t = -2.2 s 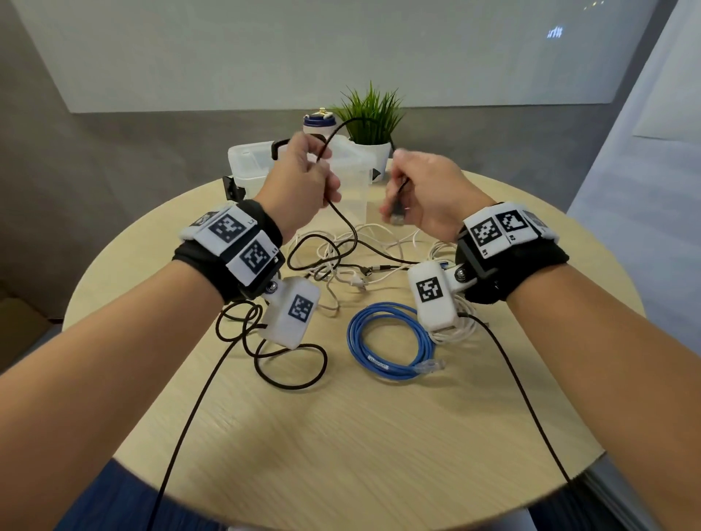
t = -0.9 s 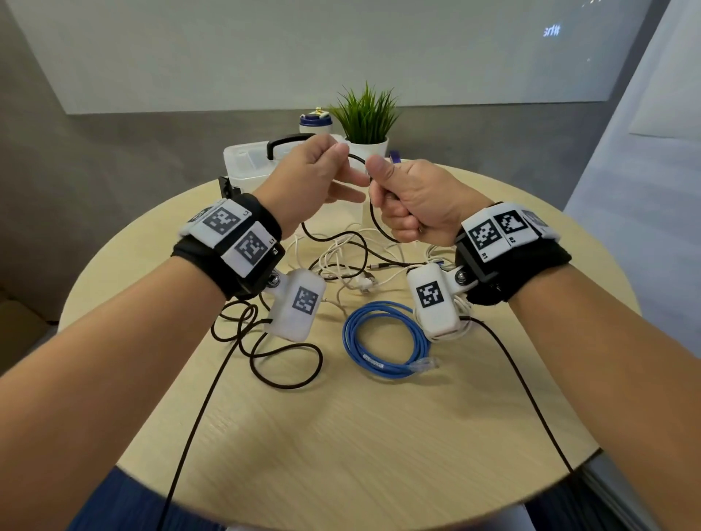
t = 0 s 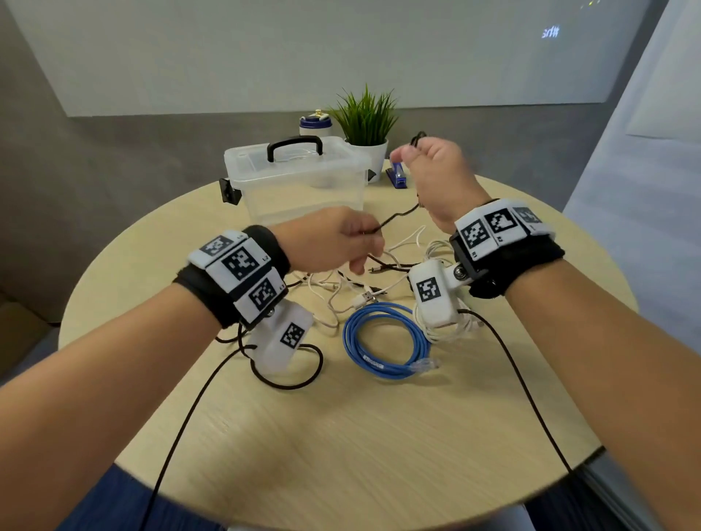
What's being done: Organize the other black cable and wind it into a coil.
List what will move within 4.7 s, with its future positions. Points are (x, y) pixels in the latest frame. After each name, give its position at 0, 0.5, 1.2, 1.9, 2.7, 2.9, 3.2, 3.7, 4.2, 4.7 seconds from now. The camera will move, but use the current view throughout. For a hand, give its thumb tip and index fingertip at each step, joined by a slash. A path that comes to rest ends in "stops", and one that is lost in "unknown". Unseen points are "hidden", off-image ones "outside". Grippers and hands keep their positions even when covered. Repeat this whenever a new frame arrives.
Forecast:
black USB cable: (407, 208) (367, 187) (395, 194) (386, 200) (367, 199) (372, 208) (367, 208) (358, 200) (358, 202) (355, 208)
left hand: (381, 242)/(379, 256) (342, 149)/(347, 164) (367, 249)/(359, 254) (369, 218)/(346, 215) (370, 188)/(372, 191) (360, 187)/(368, 195) (360, 186)/(356, 189) (346, 169)/(357, 184) (352, 172)/(340, 178) (351, 177)/(357, 197)
right hand: (406, 149)/(389, 160) (379, 143)/(386, 181) (390, 138)/(379, 158) (382, 213)/(394, 225) (376, 155)/(381, 188) (376, 169)/(370, 196) (377, 186)/(365, 185) (371, 169)/(351, 164) (368, 175)/(355, 185) (369, 178)/(357, 184)

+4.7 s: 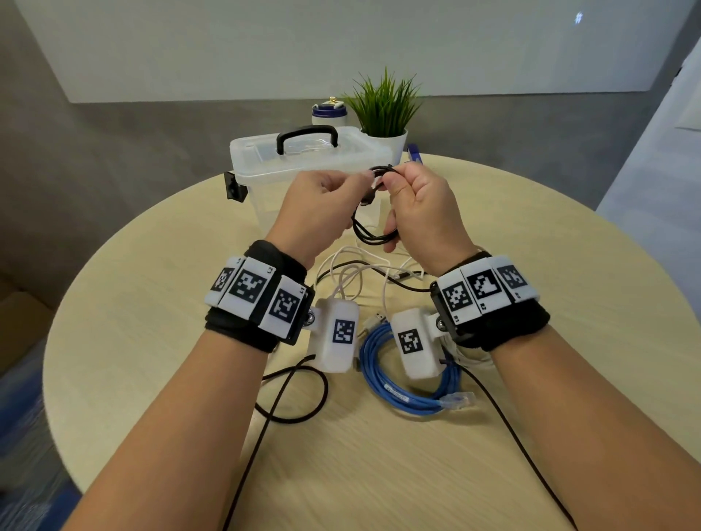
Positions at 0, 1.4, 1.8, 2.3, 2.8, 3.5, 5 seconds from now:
black USB cable: (372, 208) (365, 186) (373, 193) (370, 189) (365, 190) (347, 202) (354, 217)
left hand: (368, 171)/(375, 195) (324, 153)/(321, 166) (334, 176)/(348, 161) (346, 167)/(351, 191) (338, 142)/(349, 172) (327, 163)/(316, 177) (308, 130)/(310, 155)
right hand: (389, 172)/(375, 180) (378, 148)/(367, 167) (392, 156)/(379, 173) (388, 166)/(370, 161) (388, 159)/(366, 177) (354, 187)/(352, 177) (369, 198)/(358, 201)

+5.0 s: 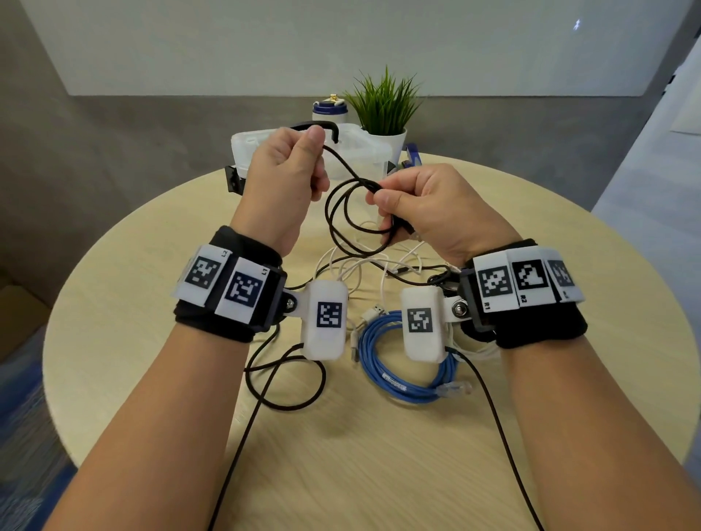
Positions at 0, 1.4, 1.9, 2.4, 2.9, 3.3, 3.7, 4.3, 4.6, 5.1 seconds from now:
black USB cable: (359, 212) (380, 191) (385, 193) (381, 191) (387, 178) (371, 185) (372, 192) (371, 199) (351, 190) (356, 189)
left hand: (317, 127)/(318, 151) (369, 169)/(371, 189) (377, 216)/(390, 195) (375, 209)/(378, 190) (371, 163)/(385, 183) (345, 142)/(361, 176) (358, 142)/(358, 180) (360, 157)/(346, 185) (327, 140)/(325, 173) (331, 142)/(339, 175)
right hand: (374, 195)/(364, 197) (394, 169)/(390, 168) (403, 164)/(397, 164) (393, 166)/(390, 169) (402, 154)/(392, 153) (396, 174)/(384, 158) (405, 175)/(391, 157) (411, 172)/(410, 159) (402, 178)/(393, 160) (383, 191)/(382, 166)

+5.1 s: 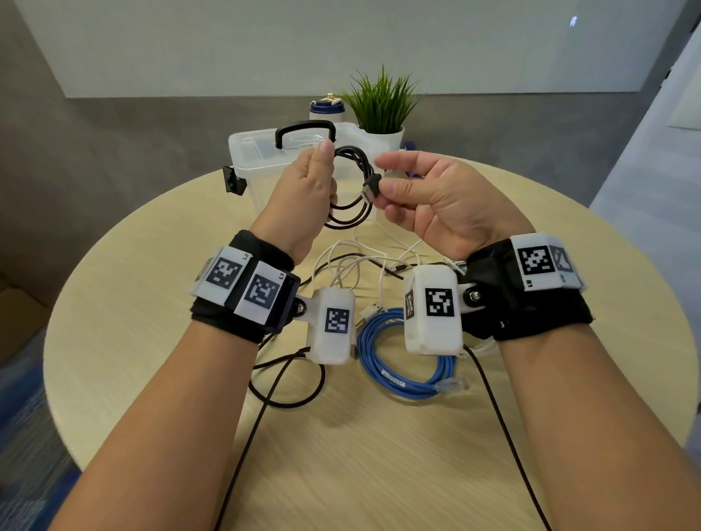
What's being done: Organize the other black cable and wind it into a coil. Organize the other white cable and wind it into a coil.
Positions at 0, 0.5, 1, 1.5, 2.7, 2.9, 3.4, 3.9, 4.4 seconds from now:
black USB cable: (353, 187) (363, 184) (370, 187) (367, 185) (450, 250) (461, 238) (476, 232) (457, 246) (445, 248)
white USB cable: (372, 250) (372, 250) (372, 250) (372, 250) (380, 271) (389, 261) (383, 253) (378, 228) (382, 179)
off-white USB cable: (346, 274) (346, 274) (346, 274) (346, 274) (346, 274) (346, 274) (346, 274) (346, 274) (368, 265)
left hand: (327, 140)/(335, 173) (339, 142)/(350, 173) (343, 141)/(350, 178) (335, 141)/(345, 179) (392, 240)/(390, 245) (368, 268)/(361, 268) (350, 223)/(355, 223) (342, 150)/(374, 149) (336, 101)/(356, 56)
right hand: (380, 188)/(378, 163) (372, 183)/(369, 172) (373, 188)/(364, 170) (370, 181)/(367, 173) (423, 211)/(423, 213) (441, 205)/(447, 205) (466, 209)/(472, 209) (465, 234)/(466, 235) (418, 210)/(412, 207)

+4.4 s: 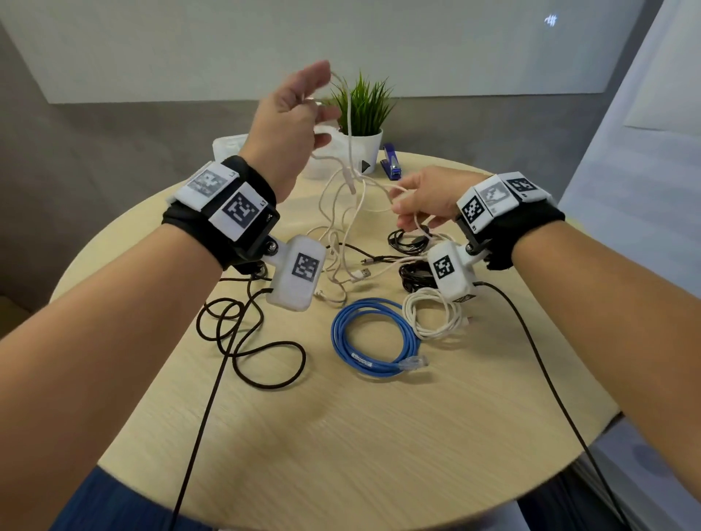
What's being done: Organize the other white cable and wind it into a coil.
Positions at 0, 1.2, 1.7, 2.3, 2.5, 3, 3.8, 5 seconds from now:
white USB cable: (350, 181) (334, 114) (349, 125) (330, 156) (336, 163) (342, 174) (332, 138) (316, 171)
off-white USB cable: (337, 257) (308, 274) (308, 274) (305, 242) (302, 242) (304, 251) (316, 269) (316, 269)
left hand: (309, 110)/(327, 70) (327, 155)/(325, 153) (361, 221)/(359, 228) (320, 111)/(330, 122) (318, 109)/(327, 120) (336, 177)/(343, 180) (332, 142)/(317, 136) (315, 141)/(314, 160)
right hand: (391, 208)/(385, 206) (381, 42)/(351, 57) (400, 54)/(374, 60) (327, 180)/(320, 172) (330, 173)/(328, 181) (349, 153)/(341, 164) (362, 128)/(349, 145) (346, 151)/(339, 194)

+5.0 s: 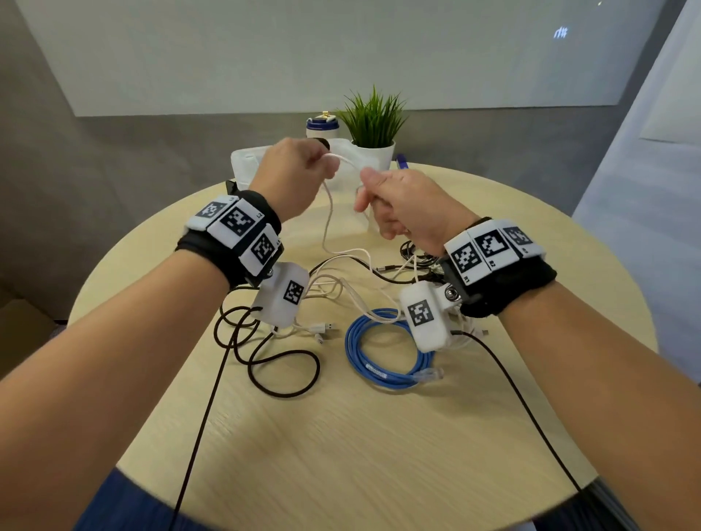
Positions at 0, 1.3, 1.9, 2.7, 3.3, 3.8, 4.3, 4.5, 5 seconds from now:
white USB cable: (334, 184) (381, 166) (410, 176) (394, 157) (366, 194) (373, 169) (382, 178) (379, 176) (374, 184)
left hand: (333, 154)/(331, 173) (377, 216)/(374, 206) (388, 226)/(385, 240) (374, 232)/(373, 248) (351, 200)/(350, 204) (348, 225)/(348, 233) (357, 167)/(373, 179) (353, 143)/(379, 179) (354, 150)/(361, 186)
right hand: (363, 165)/(356, 206) (403, 112)/(401, 143) (394, 148)/(382, 162) (409, 106)/(392, 125) (350, 197)/(365, 219) (387, 132)/(392, 159) (396, 118)/(390, 161) (393, 114)/(389, 155) (388, 134)/(375, 169)

